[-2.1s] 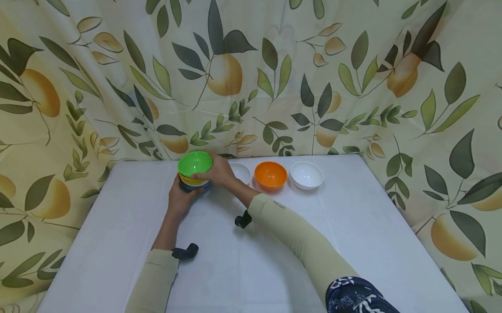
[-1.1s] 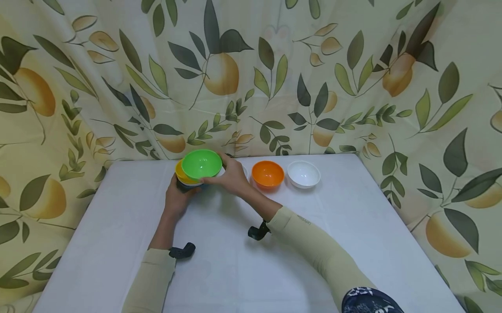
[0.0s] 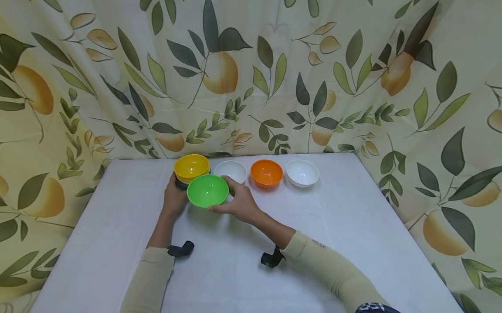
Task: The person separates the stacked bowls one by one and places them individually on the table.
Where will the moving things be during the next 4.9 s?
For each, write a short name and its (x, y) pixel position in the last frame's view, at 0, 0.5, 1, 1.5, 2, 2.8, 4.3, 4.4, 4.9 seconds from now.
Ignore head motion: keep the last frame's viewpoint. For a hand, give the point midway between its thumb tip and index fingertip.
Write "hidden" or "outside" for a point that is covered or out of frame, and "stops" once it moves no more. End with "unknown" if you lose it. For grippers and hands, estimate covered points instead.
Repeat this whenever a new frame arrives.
green bowl: (208, 191) (210, 203) stops
right hand: (221, 192) (224, 202) (225, 203) (224, 201) (224, 201) (223, 201) (216, 170) (214, 168) (210, 160)

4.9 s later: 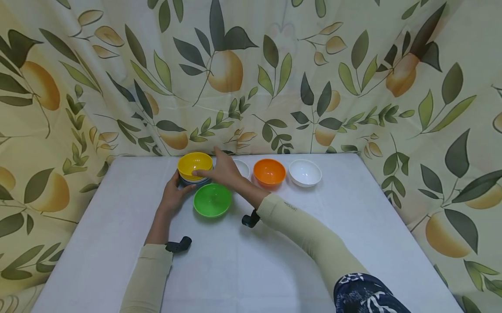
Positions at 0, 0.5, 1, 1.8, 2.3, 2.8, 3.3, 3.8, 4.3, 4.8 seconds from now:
yellow bowl: (195, 165) (194, 165) (194, 164) (194, 161) (195, 160) (204, 162) (220, 166) (233, 176) (245, 186) (251, 192)
right hand: (214, 159) (208, 162) (204, 165) (204, 162) (208, 161) (219, 162) (234, 165) (247, 175) (257, 185) (262, 192)

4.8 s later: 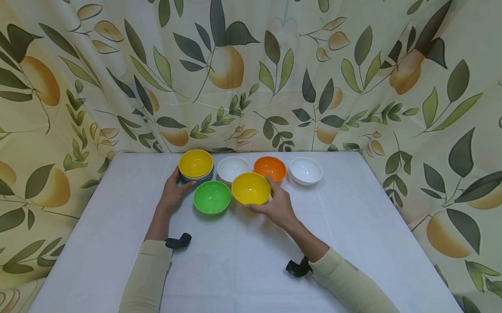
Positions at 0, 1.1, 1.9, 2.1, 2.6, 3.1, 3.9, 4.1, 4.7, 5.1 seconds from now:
yellow bowl: (251, 190) (255, 196) (255, 198) (255, 198) (253, 199) (248, 204) stops
right hand: (263, 190) (264, 199) (266, 200) (266, 199) (267, 198) (270, 187) (231, 165) (224, 162) (212, 158) (208, 163)

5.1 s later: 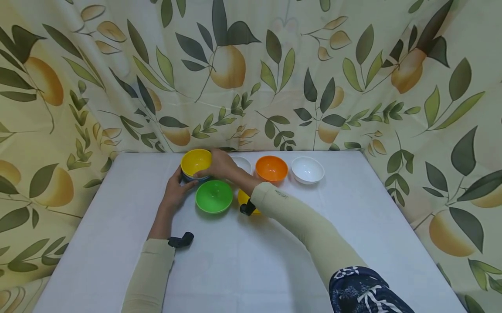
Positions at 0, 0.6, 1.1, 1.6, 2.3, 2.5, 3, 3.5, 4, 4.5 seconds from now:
yellow bowl: (197, 163) (196, 162) (197, 161) (197, 159) (216, 165) (223, 170) (239, 177) (259, 183) (282, 190) (294, 195)
right hand: (210, 163) (210, 166) (207, 164) (208, 162) (230, 165) (236, 170) (253, 178) (272, 184) (294, 191) (303, 196)

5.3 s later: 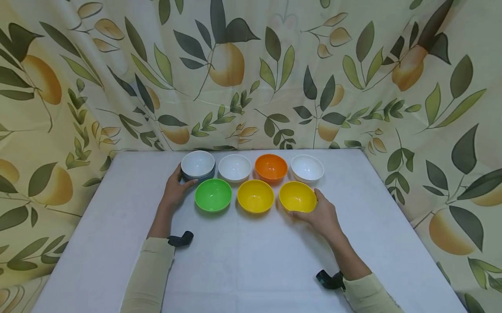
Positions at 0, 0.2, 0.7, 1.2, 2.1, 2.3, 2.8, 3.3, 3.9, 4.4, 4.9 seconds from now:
right hand: (308, 201) (309, 201) (313, 198) (300, 186) (250, 170) (238, 165) (220, 162) (209, 165) stops

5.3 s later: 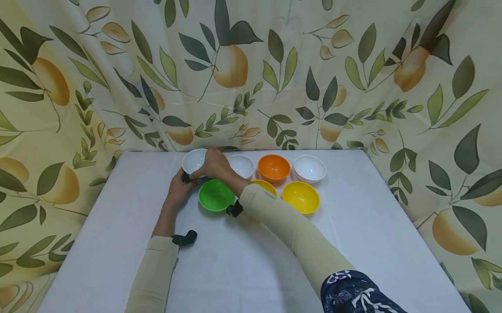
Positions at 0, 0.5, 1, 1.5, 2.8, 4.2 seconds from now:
white bowl: (196, 162) (199, 160) (209, 162) (225, 167) (293, 174) (339, 189)
right hand: (207, 166) (211, 165) (222, 166) (237, 169) (303, 178) (349, 195)

